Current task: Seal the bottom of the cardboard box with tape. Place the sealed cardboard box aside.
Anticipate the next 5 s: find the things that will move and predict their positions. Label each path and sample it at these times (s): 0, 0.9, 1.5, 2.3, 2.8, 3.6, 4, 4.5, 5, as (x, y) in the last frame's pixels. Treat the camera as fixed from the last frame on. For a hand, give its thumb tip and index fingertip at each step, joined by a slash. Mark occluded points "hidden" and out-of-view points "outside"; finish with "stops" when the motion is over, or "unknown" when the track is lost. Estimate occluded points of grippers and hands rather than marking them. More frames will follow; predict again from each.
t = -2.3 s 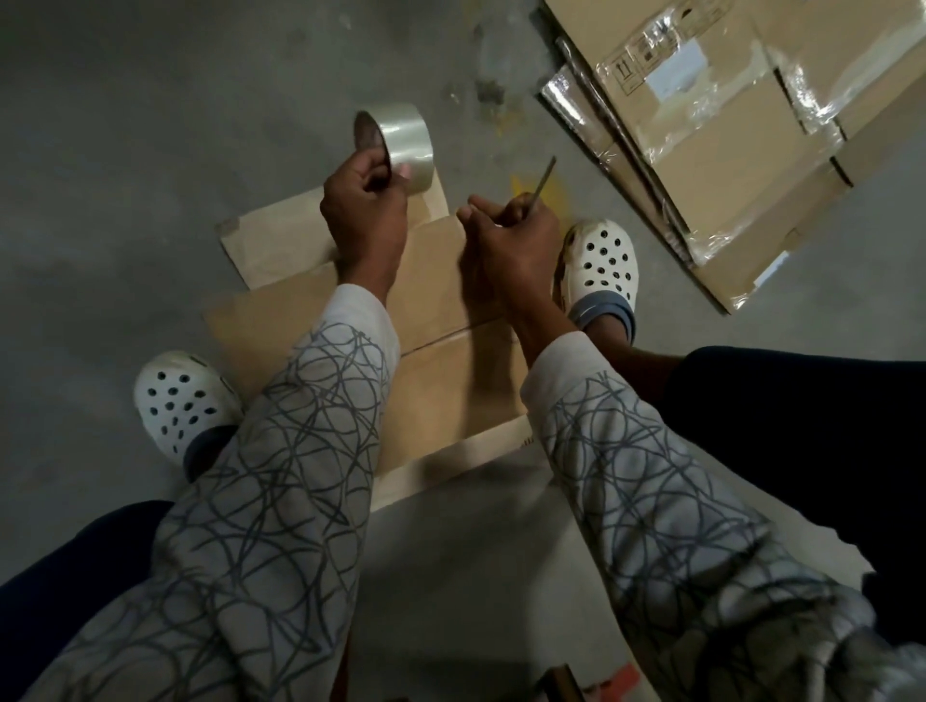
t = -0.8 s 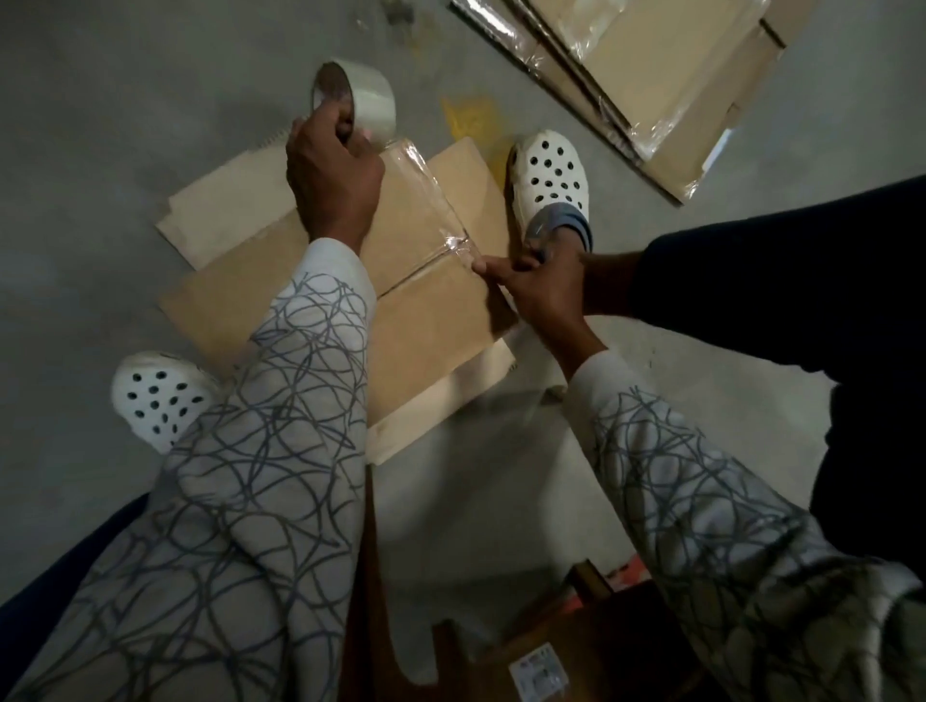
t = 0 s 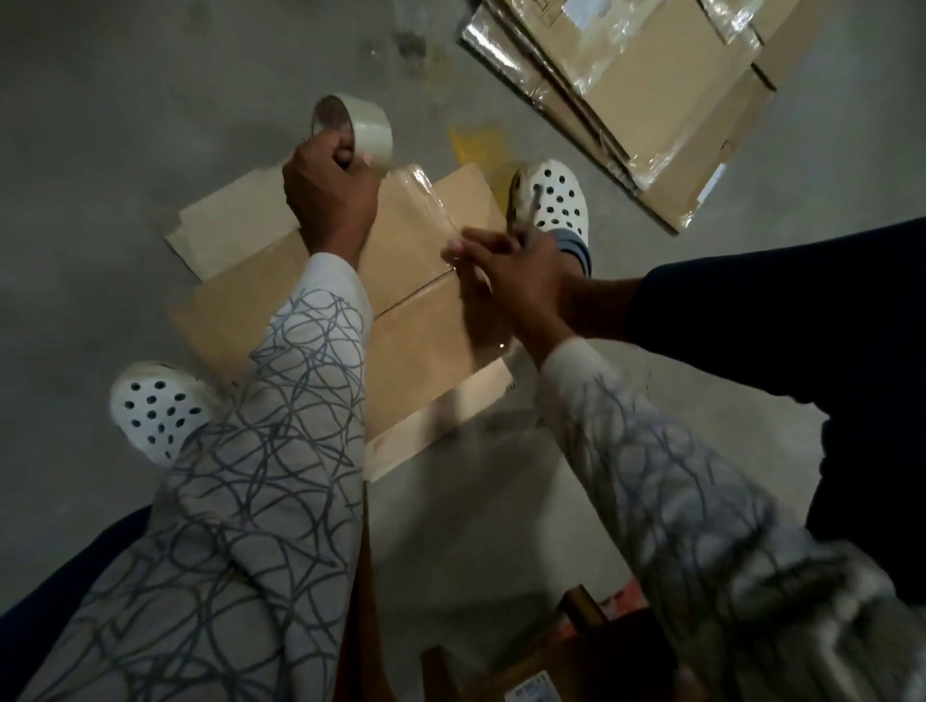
cardboard box with torn pale flaps: (365, 311) (348, 319) (356, 389) (364, 318) (364, 327) (387, 353) (399, 395) (442, 635) (507, 516)
roll of clear tape: (352, 133) (240, 114) (514, 361) (622, 229) (619, 231) (641, 245) (641, 245) hidden hidden
thin cutter blade: (532, 211) (483, 136) (599, 252) (606, 206) (610, 225) hidden hidden hidden hidden
left hand: (361, 156)/(358, 155) (287, 143)/(270, 131) (474, 368)/(454, 326) (442, 348)/(417, 289) (425, 357)/(396, 304) (288, 361)/(222, 363) (267, 405)/(138, 402) (90, 677)/outside (311, 598)/(284, 505)
right hand: (463, 255)/(480, 249) (422, 176)/(466, 197) (502, 321)/(570, 316) (582, 227)/(605, 225) (584, 256)/(630, 244) (448, 236)/(471, 241) (518, 246)/(510, 242) outside/(711, 238) outside/(864, 250)

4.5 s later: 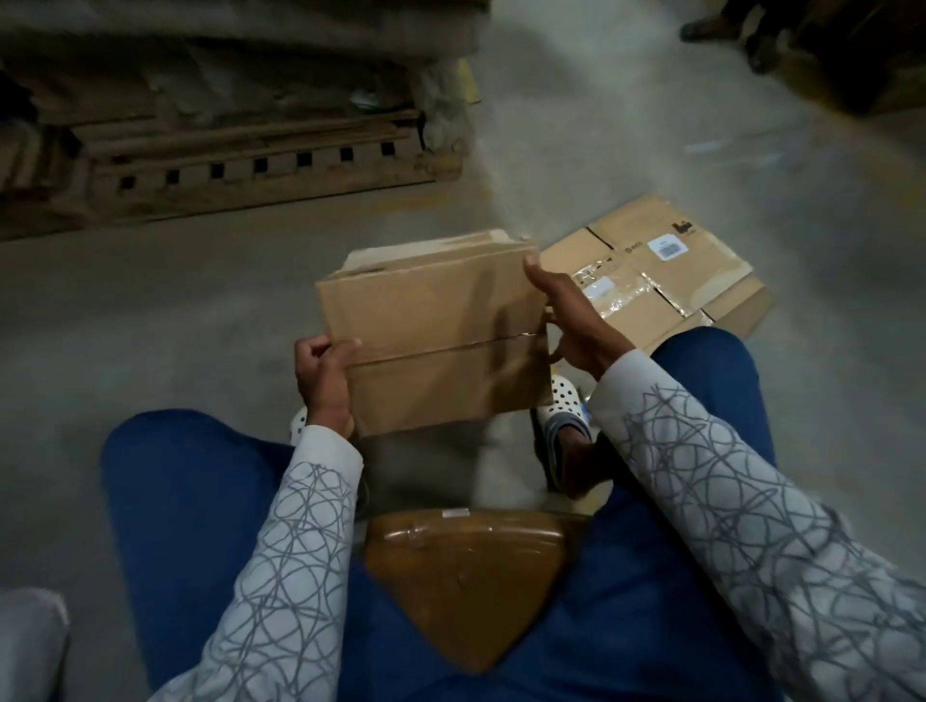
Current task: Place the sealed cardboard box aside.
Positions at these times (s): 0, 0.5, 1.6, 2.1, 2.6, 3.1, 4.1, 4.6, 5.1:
cardboard box with torn pale flaps: (434, 337) (454, 308) (470, 323) (461, 347) (449, 319) (462, 339) (439, 317) (467, 319) (447, 320)
left hand: (359, 339)/(337, 339) (401, 361)/(397, 358) (366, 362)/(376, 341) (369, 378)/(373, 368) (377, 382)/(365, 386) (388, 379)/(369, 380) (367, 380)/(374, 379) (375, 382)/(396, 394) (362, 403)/(362, 406)
right hand: (527, 261)/(512, 281) (558, 281)/(557, 294) (549, 303)/(574, 307) (517, 341)/(550, 332) (523, 306)/(530, 290) (552, 314)/(547, 306) (495, 351)/(503, 304) (459, 396)/(450, 337) (463, 368)/(468, 318)

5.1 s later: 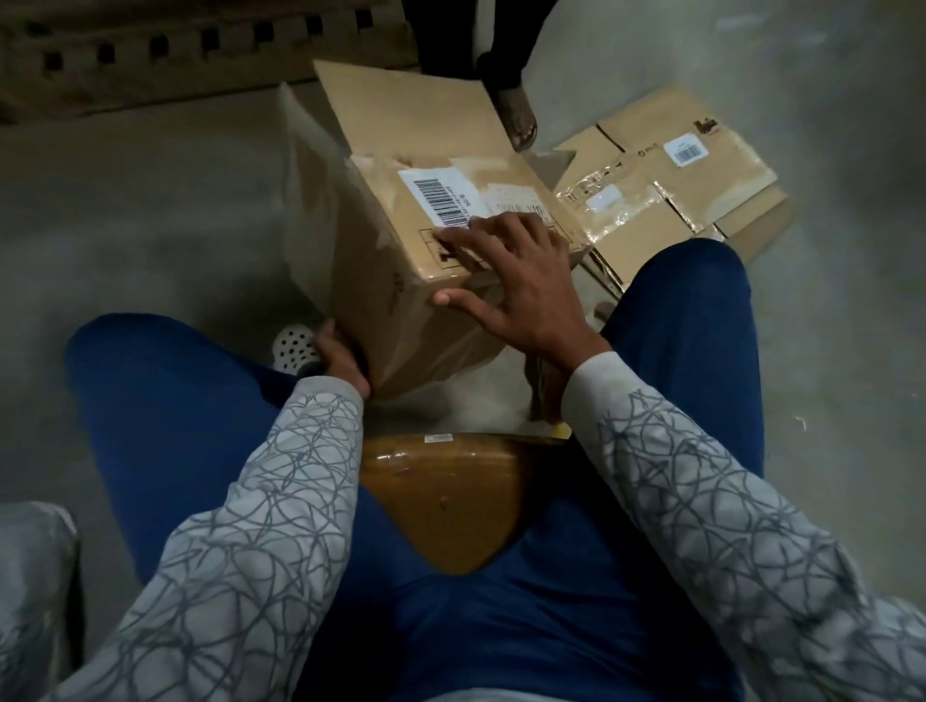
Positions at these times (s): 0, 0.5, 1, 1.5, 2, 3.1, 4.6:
cardboard box with torn pale flaps: (427, 232) (424, 248) (419, 236) (444, 301) (427, 295) (383, 206) (384, 183)
left hand: (338, 325)/(340, 328) (325, 278)/(340, 294) (313, 253)/(324, 267) (407, 328)/(356, 270) (327, 264)/(325, 280) (274, 207)/(277, 210) (354, 217)/(335, 203)
right hand: (441, 287)/(449, 227) (501, 239)/(526, 262) (559, 206)/(515, 229) (478, 282)/(521, 250) (526, 258)/(517, 245) (517, 126)/(499, 100) (422, 198)/(433, 177)

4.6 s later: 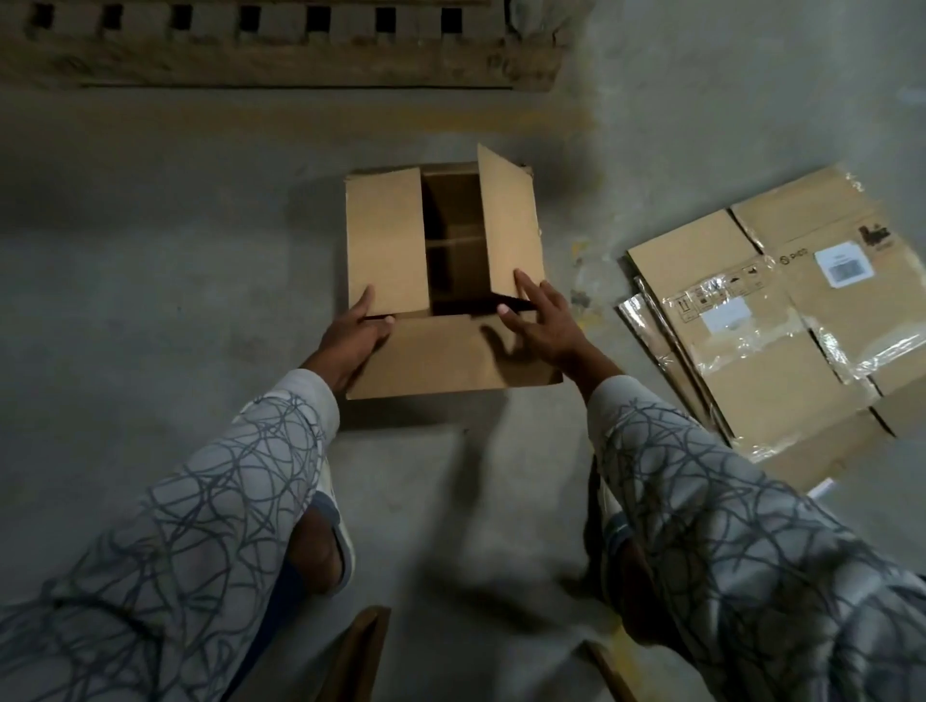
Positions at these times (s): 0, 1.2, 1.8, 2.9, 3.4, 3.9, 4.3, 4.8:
cardboard box with torn pale flaps: (446, 275) (435, 231) (436, 225) (436, 231) (436, 220) (429, 209) (405, 152) (412, 133)
left hand: (394, 317)/(372, 287) (305, 196)/(325, 244) (443, 264)/(422, 217) (479, 276)/(440, 226) (477, 269)/(444, 224) (407, 260)/(391, 243) (404, 229)/(368, 177) (440, 246)/(416, 197)
right hand: (498, 311)/(516, 275) (491, 257)/(514, 266) (473, 250)/(519, 237) (524, 172)/(512, 162) (466, 260)/(495, 210) (493, 257)/(504, 196) (474, 221)/(497, 182) (451, 241)/(476, 184)

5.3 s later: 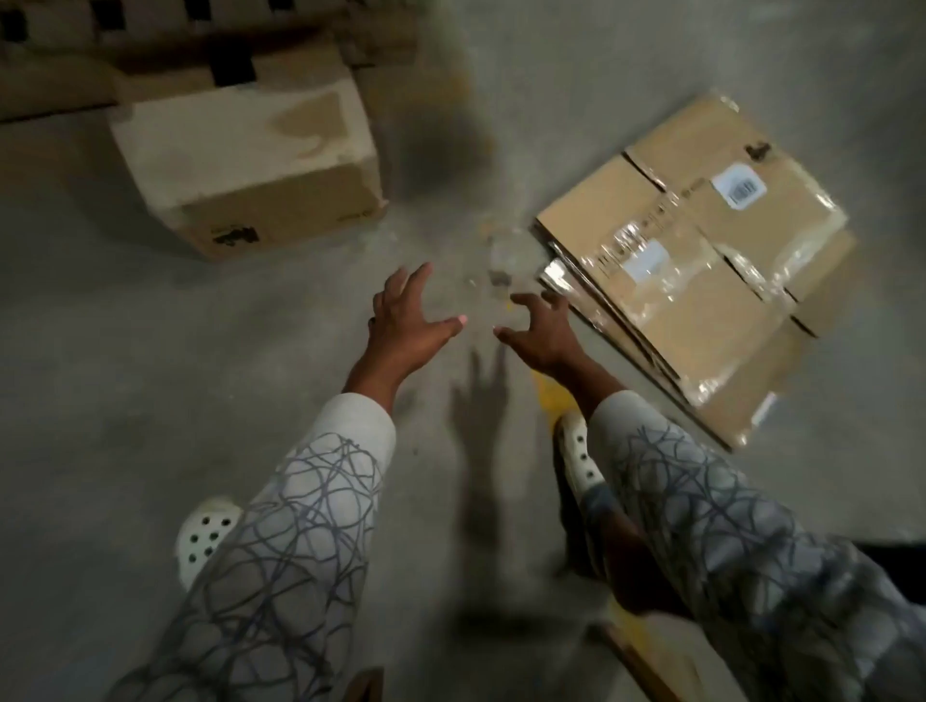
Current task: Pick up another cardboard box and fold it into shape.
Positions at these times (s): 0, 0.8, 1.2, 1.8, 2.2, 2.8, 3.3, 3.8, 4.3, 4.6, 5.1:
brown cardboard box with labels and old tape: (692, 239) (692, 239) (664, 259) (669, 238) (684, 214) (646, 333) (533, 489) (513, 507) (526, 501) (555, 470) (540, 495)
left hand: (463, 316)/(426, 262) (652, 480)/(627, 411) (655, 444)/(624, 401) (637, 393)/(601, 365) (600, 390)/(578, 368) (591, 520)/(577, 466) outside outside outside outside outside
right hand: (497, 331)/(516, 302) (710, 395)/(713, 405) (675, 341)/(683, 370) (644, 314)/(641, 322) (634, 303)/(635, 312) (578, 483)/(572, 487) (514, 675)/outside (584, 648)/(557, 640) (546, 641)/(557, 646) (534, 666)/(536, 677) (571, 674)/(570, 695)

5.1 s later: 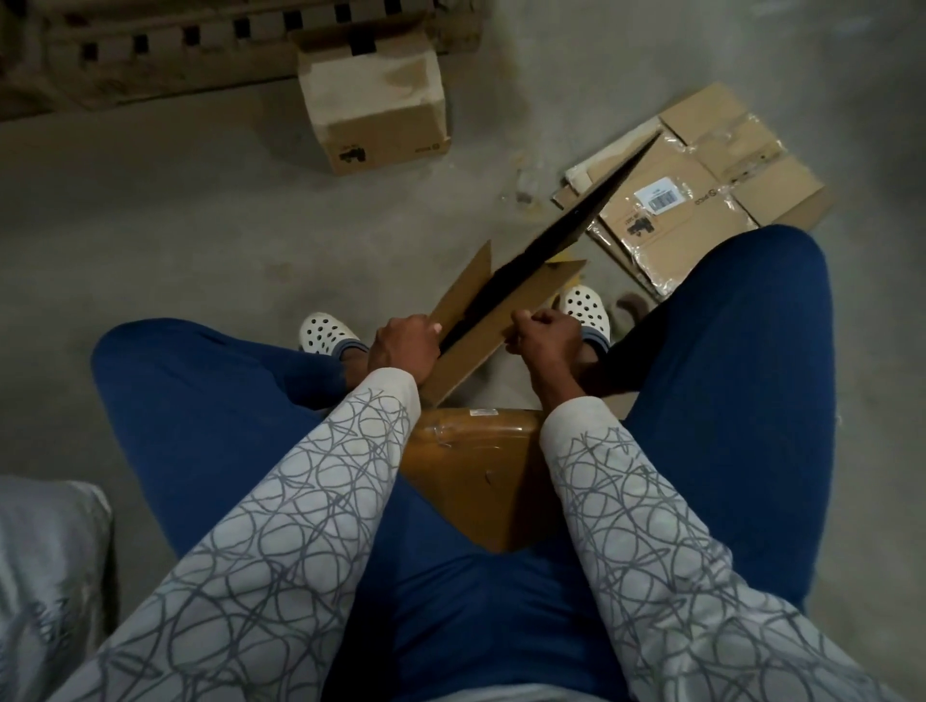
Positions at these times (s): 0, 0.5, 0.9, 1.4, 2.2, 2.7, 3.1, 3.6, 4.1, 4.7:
brown cardboard box with labels and old tape: (521, 278) (467, 255) (480, 253) (474, 254) (480, 251) (476, 252) (476, 253) (490, 262) (489, 251) (505, 241)
left hand: (436, 322)/(428, 340) (364, 290)/(360, 305) (372, 289)/(371, 307) (367, 294)/(362, 314) (434, 311)/(424, 292) (429, 306)/(413, 299) (418, 303)/(400, 302) (412, 308)/(394, 293) (464, 357)/(439, 299) (466, 267)/(458, 215)
right hand: (515, 314)/(514, 324) (544, 313)/(543, 322) (532, 313)/(536, 316) (520, 288)/(517, 289) (514, 278)/(512, 278) (531, 279)/(553, 239) (534, 296)/(553, 239) (536, 313)/(553, 257) (516, 344)/(536, 288) (507, 338)/(534, 290)

